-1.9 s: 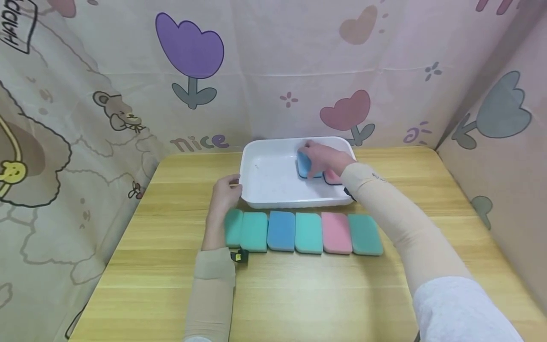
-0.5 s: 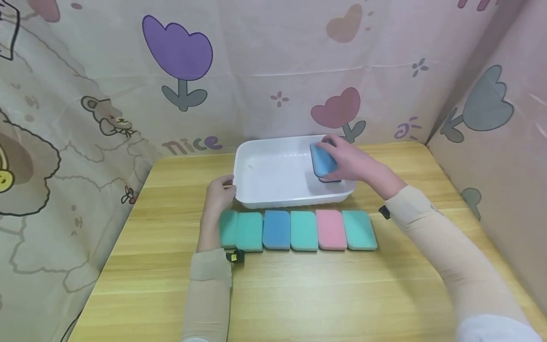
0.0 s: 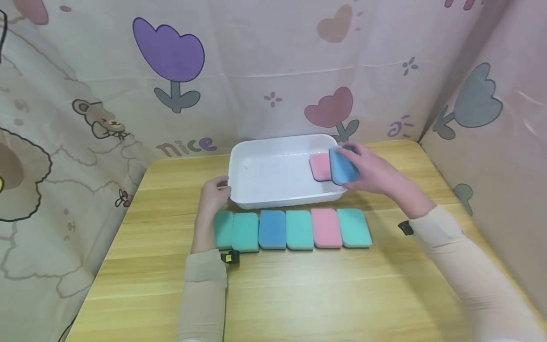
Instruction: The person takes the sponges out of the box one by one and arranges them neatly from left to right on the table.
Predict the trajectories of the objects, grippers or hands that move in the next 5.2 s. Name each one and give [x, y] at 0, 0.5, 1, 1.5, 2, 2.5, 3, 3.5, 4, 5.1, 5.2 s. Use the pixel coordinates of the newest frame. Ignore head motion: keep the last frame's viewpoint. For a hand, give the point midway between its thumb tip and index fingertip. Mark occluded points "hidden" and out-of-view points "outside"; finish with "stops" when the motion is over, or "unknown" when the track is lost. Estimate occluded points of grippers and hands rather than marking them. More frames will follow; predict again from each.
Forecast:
blue sponge: [344, 166] [366, 178] [377, 196] [382, 213] [383, 225] stops
right hand: [337, 169] [359, 181] [371, 199] [375, 216] [374, 229] [371, 232] [370, 232] [365, 219] [340, 179] [310, 166] [311, 166]

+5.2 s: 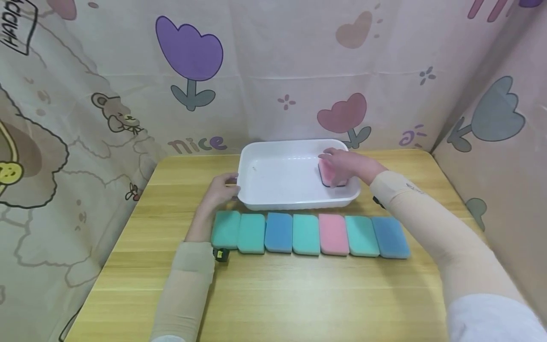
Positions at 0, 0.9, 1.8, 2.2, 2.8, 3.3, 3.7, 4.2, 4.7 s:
pink sponge: [331, 172] [331, 172] [329, 168] [330, 168] [342, 169] [356, 173] [374, 183] [400, 198] [414, 217]
right hand: [321, 170] [322, 172] [321, 169] [324, 169] [337, 169] [352, 174] [370, 183] [396, 200] [410, 217]

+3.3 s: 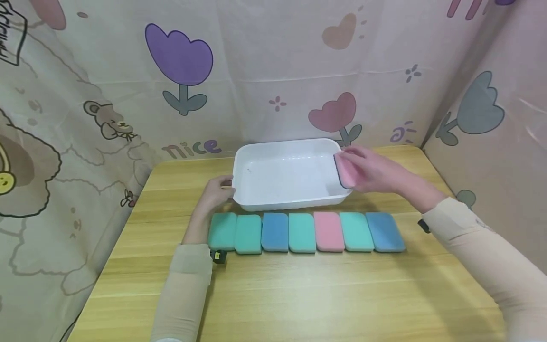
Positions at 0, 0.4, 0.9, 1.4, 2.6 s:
pink sponge: [348, 170] [366, 179] [392, 193] [406, 211] [413, 232]
right hand: [344, 172] [362, 180] [388, 194] [402, 211] [403, 235]

